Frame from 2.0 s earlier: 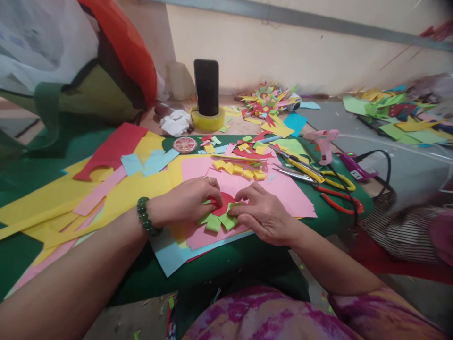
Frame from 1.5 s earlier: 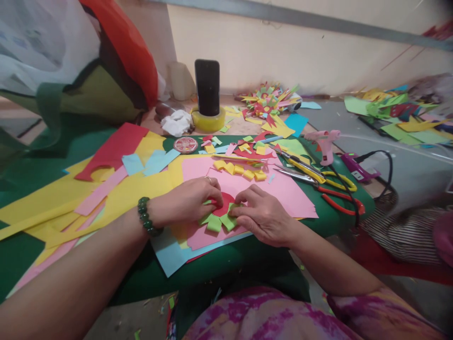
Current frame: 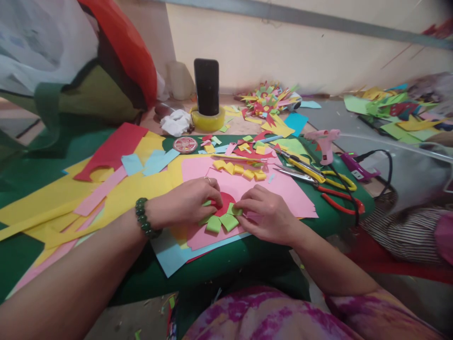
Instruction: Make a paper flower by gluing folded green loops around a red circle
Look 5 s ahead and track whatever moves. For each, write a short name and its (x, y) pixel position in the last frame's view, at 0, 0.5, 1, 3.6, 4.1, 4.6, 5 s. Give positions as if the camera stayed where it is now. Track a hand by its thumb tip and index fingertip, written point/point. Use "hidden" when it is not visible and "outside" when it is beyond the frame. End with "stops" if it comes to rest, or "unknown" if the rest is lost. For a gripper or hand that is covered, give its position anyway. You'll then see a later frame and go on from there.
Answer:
red paper circle with green loop petals: (222, 205) (222, 205) (222, 207) (214, 212) stops
pink hot glue gun: (323, 141) (323, 141) (323, 141) hidden (258, 208) (257, 206) (265, 213)
folded green paper loop: (235, 210) (232, 210) (236, 214) (225, 225) stops
left hand: (217, 206)/(220, 214) (219, 206)/(220, 215) (210, 199)/(211, 195) (215, 210)/(216, 211) stops

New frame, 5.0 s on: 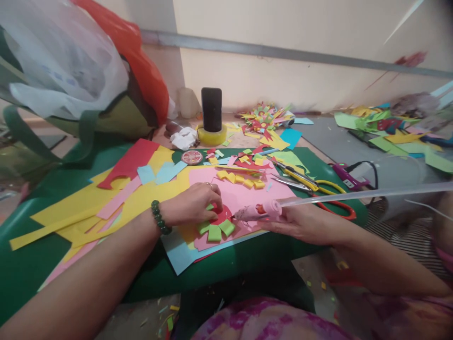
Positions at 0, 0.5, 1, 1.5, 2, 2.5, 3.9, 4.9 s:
pink hot glue gun: (261, 212) (258, 209) (274, 192) (408, 10) (371, 69) (317, 147) (313, 154) (313, 154)
left hand: (219, 215)/(219, 217) (214, 215)/(218, 218) (214, 216)/(218, 218) (214, 217)/(219, 219) (218, 216)/(219, 219) (222, 214)/(220, 217) (218, 216)/(219, 217) (218, 208)/(215, 203)
right hand: (258, 223)/(285, 230) (257, 223)/(283, 224) (270, 206)/(261, 207) outside/(370, 34) (355, 72)/(338, 94) (306, 150)/(310, 161) (346, 284)/(342, 275) (263, 173)/(262, 172)

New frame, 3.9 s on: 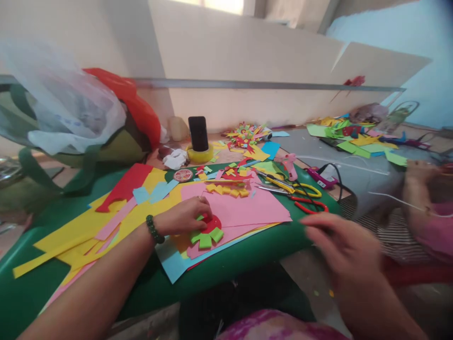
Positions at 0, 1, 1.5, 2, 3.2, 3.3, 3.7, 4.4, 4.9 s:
folded green paper loop: hidden (233, 185) (234, 183) (232, 172) (220, 199) (220, 216) (221, 222) stops
left hand: (208, 224)/(210, 225) (209, 218)/(206, 214) (210, 219)/(208, 213) (209, 191)/(211, 191) (210, 219)/(209, 219) (208, 223)/(208, 223) (207, 224)/(208, 224) (206, 220)/(216, 221) (202, 223)/(217, 228)
right hand: (325, 272)/(323, 266) (246, 183)/(246, 181) (230, 188)/(231, 182) (230, 177)/(234, 176) (219, 206)/(221, 201) (220, 218)/(223, 215) (222, 226)/(222, 221) stops

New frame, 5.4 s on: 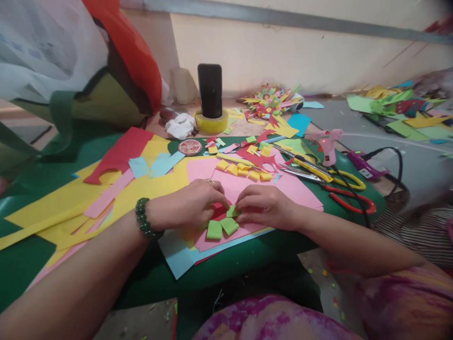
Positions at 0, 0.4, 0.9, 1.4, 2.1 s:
left hand: (215, 208)/(230, 214) (213, 209)/(227, 215) (215, 208)/(224, 206) stops
right hand: (236, 220)/(236, 214) (236, 221)/(235, 215) (241, 236)/(227, 215) (241, 236)/(225, 217) (236, 233)/(226, 214)

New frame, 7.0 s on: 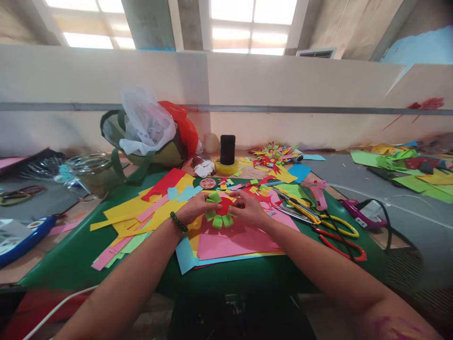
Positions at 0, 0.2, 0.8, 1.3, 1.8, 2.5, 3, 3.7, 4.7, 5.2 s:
red paper circle with green loop petals: (222, 207) (223, 205) (225, 210) (231, 220) (229, 213) (229, 206) (226, 199) (226, 199) (229, 194) (223, 190)
folded green paper loop: (227, 220) (228, 218) (226, 225) (231, 236) (225, 228) (220, 220) hidden hidden hidden hidden
folded green paper loop: (233, 212) (233, 210) (234, 217) (240, 228) (235, 224) (230, 220) (230, 208) (233, 209) (234, 204) (226, 200)
left hand: (228, 208)/(220, 207) (228, 205)/(222, 205) (228, 209)/(223, 208) (227, 218)/(228, 221) (231, 209)/(226, 211) (231, 208)/(230, 204) (228, 198)/(227, 194) (220, 191)/(223, 193) (226, 198)/(222, 199) (221, 192)/(219, 192)
right hand: (228, 209)/(228, 198) (228, 207)/(229, 196) (235, 190)/(234, 191) (227, 209)/(225, 197) (231, 197)/(232, 194) (232, 196)/(235, 188) (226, 207)/(229, 207) (227, 205)/(229, 208) (230, 200)/(231, 202) (225, 201)/(229, 210)

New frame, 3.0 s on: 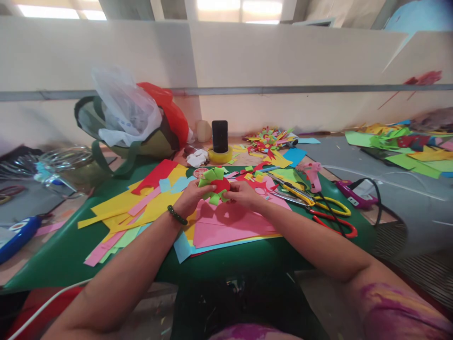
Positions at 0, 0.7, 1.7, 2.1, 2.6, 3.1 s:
red paper circle with green loop petals: (219, 187) (219, 188) (221, 182) (214, 179) (224, 201) (223, 201)
folded green paper loop: (224, 196) (227, 197) (228, 192) (220, 188) (226, 213) hidden
left hand: (220, 186)/(220, 182) (212, 180)/(217, 182) (219, 187)/(215, 188) (213, 181)/(211, 181) (223, 203)/(223, 197) (220, 200)/(218, 183)
right hand: (220, 196)/(223, 196) (220, 193)/(223, 196) (223, 188)/(225, 190) (218, 189)/(223, 199) (254, 177)/(252, 185) (321, 222)/(317, 227)

